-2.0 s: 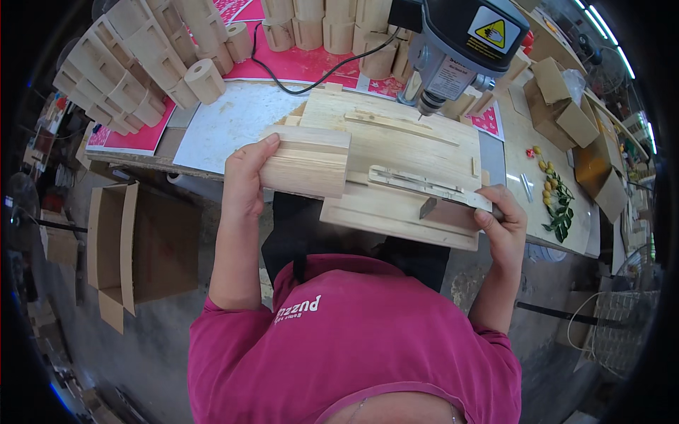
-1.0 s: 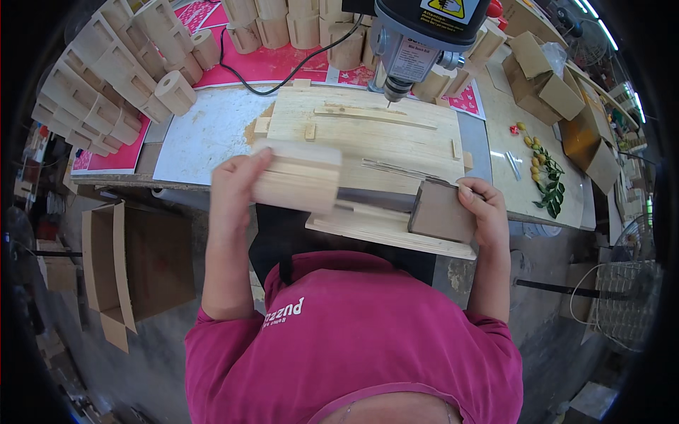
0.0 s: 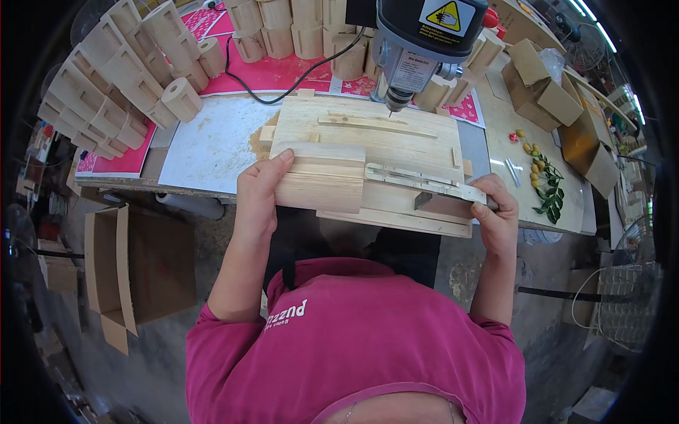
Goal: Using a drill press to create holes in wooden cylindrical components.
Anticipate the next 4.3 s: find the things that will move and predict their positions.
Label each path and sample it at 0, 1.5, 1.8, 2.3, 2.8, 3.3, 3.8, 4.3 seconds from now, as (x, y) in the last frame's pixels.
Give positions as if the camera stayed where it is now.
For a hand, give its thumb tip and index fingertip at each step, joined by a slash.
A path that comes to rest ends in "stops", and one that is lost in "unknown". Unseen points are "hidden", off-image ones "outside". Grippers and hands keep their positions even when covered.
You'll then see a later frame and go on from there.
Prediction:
wooden cylinder with grooves: (319, 178) (394, 157) (383, 178) (355, 207) (279, 243) (279, 245) (309, 223) (377, 157)
wooden jig with metal guide: (437, 204) (433, 169) (426, 190) (411, 213) (338, 232) (335, 229) (367, 209) (421, 169)
left hand: (284, 150)/(291, 166) (366, 190)/(358, 151) (356, 208)/(348, 173) (307, 235)/(308, 207) (261, 280)/(246, 250) (263, 282)/(246, 257) (286, 260)/(275, 233) (349, 185)/(344, 154)
right hand: (469, 207)/(471, 190) (446, 175)/(456, 159) (441, 195)/(447, 182) (435, 217)/(435, 201) (332, 147)/(342, 126) (333, 144)/(335, 129) (417, 172)/(397, 177) (436, 174)/(448, 160)

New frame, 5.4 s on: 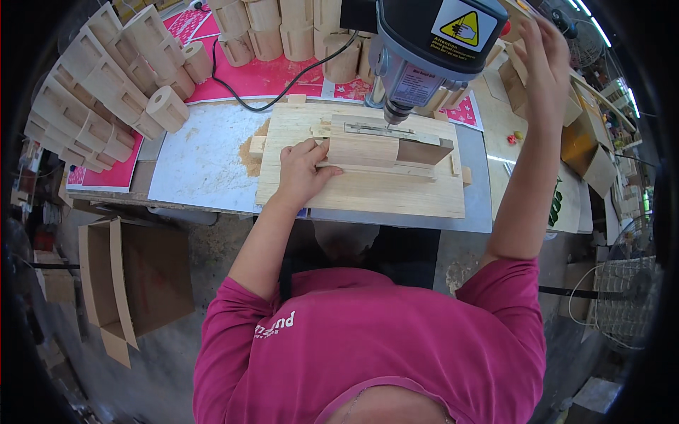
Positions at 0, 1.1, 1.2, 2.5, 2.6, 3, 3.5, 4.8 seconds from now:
wooden cylinder with grooves: (364, 142) (362, 141) (361, 142) (386, 145) (386, 145) (387, 144) (370, 173) (140, 106)
wooden jig with metal guide: (411, 152) (407, 151) (406, 152) (424, 153) (425, 154) (430, 155) (421, 191) (402, 209)
drill press lever with red knob: (505, 29) (453, 147) (453, 149) (453, 149) (461, 150) (505, 30) (500, 24) (500, 24)
left hand: (339, 175)/(331, 145) (338, 175)/(332, 147) (338, 175)/(331, 147) (360, 174)/(354, 145) (358, 174)/(352, 145) (358, 173)/(354, 143) (341, 189)/(333, 170) (144, 100)/(132, 103)
right hand: (524, 32)/(522, 20) (446, 140)/(442, 135) (448, 140)/(444, 136) (444, 142)/(442, 135) (453, 138)/(451, 134) (485, 13)/(477, 19) (437, 180)/(438, 167) (419, 187)/(416, 185)

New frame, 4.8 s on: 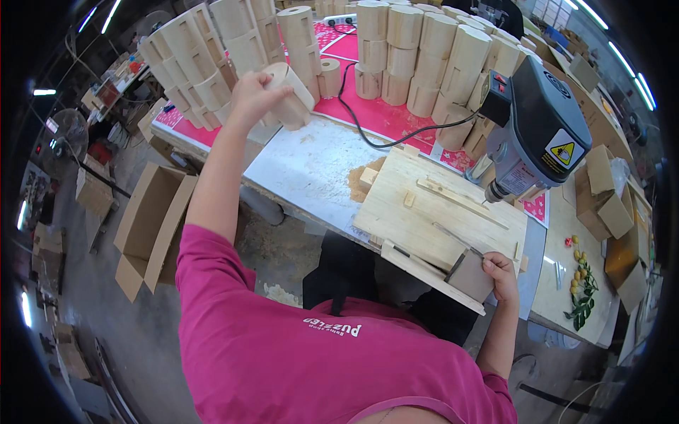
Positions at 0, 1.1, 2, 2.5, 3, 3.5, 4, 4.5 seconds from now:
wooden cylinder with grooves: (287, 93) (286, 79) stops
wooden jig with metal guide: (465, 276) (462, 278) (464, 278) (459, 281) (458, 279) (458, 278) (456, 280) (478, 271)
wooden cylinder with grooves: (454, 128) (454, 128) (454, 128) (439, 115) (422, 102) (404, 88) (374, 106) (420, 219)
left hand: (286, 89)/(271, 86) (286, 75)/(273, 72) (372, 61)/(369, 51) (444, 134)/(442, 118) (458, 134)/(454, 114) (389, 82)/(382, 74) (351, 99)/(356, 83) (392, 241)/(431, 186)
right hand: (485, 261)/(483, 259) (479, 268)/(478, 265) (479, 268)/(478, 265) (473, 269)/(470, 266) (471, 267)/(468, 265) (470, 267)/(468, 263) (471, 267)/(469, 264) (490, 273)/(495, 262)

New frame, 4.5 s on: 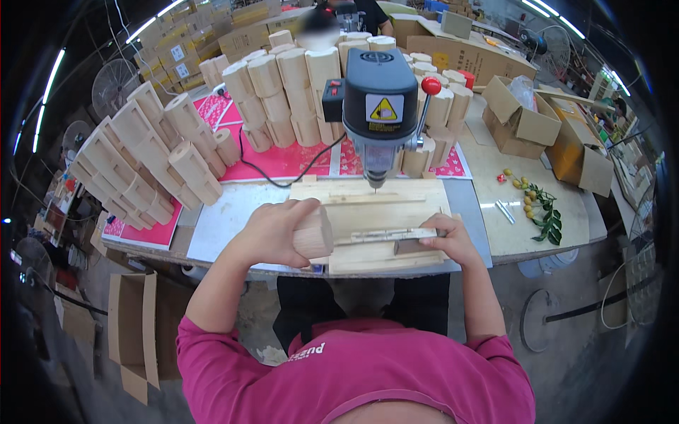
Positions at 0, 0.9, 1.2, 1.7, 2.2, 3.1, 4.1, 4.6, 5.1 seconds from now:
wooden jig with metal guide: (408, 248) (406, 245) (403, 247) (400, 248) (398, 245) (407, 209) stops
wooden cylinder with grooves: (304, 230) (328, 244) (339, 243) (361, 242) (353, 240) (360, 207) stops
drill press lever with red knob: (431, 86) (431, 86) (431, 86) (431, 86) (431, 86) (431, 86) (434, 87) (429, 180) (442, 174)
left hand: (304, 258)/(314, 200) (329, 267)/(345, 223) (340, 267)/(358, 224) (359, 265)/(376, 223) (341, 269)/(323, 223) (348, 235)/(340, 210) stops
right hand: (421, 244)/(421, 233) (423, 241)/(421, 230) (415, 244)/(415, 233) (406, 246)/(407, 233) (415, 249)/(422, 233) (415, 215)/(434, 205) (422, 64)/(425, 76) (433, 178)/(428, 175) (439, 163)/(436, 164)

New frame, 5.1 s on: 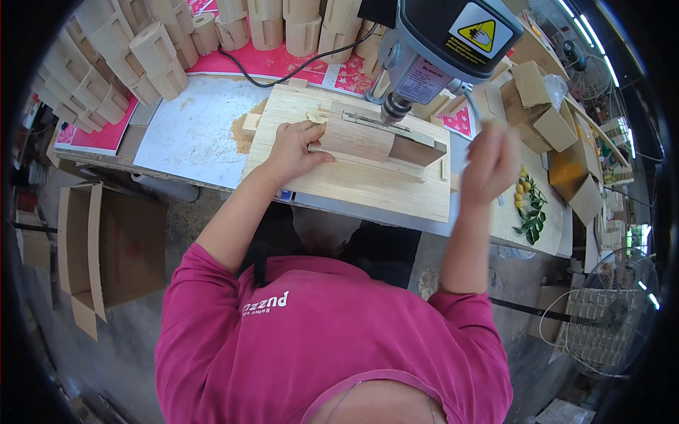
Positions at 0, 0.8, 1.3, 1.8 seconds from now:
wooden jig with metal guide: (406, 151) (426, 156) stops
wooden cylinder with grooves: (359, 132) (380, 139) stops
drill press lever with red knob: (490, 140) (493, 132) (455, 154) (508, 46)
left hand: (329, 162)/(326, 136) (349, 165)/(347, 139) (351, 166)/(351, 137) (348, 163)/(345, 141)
right hand: (480, 123)/(474, 121) (490, 113)/(480, 122) (452, 143)/(447, 139) (498, 32)/(484, 32)

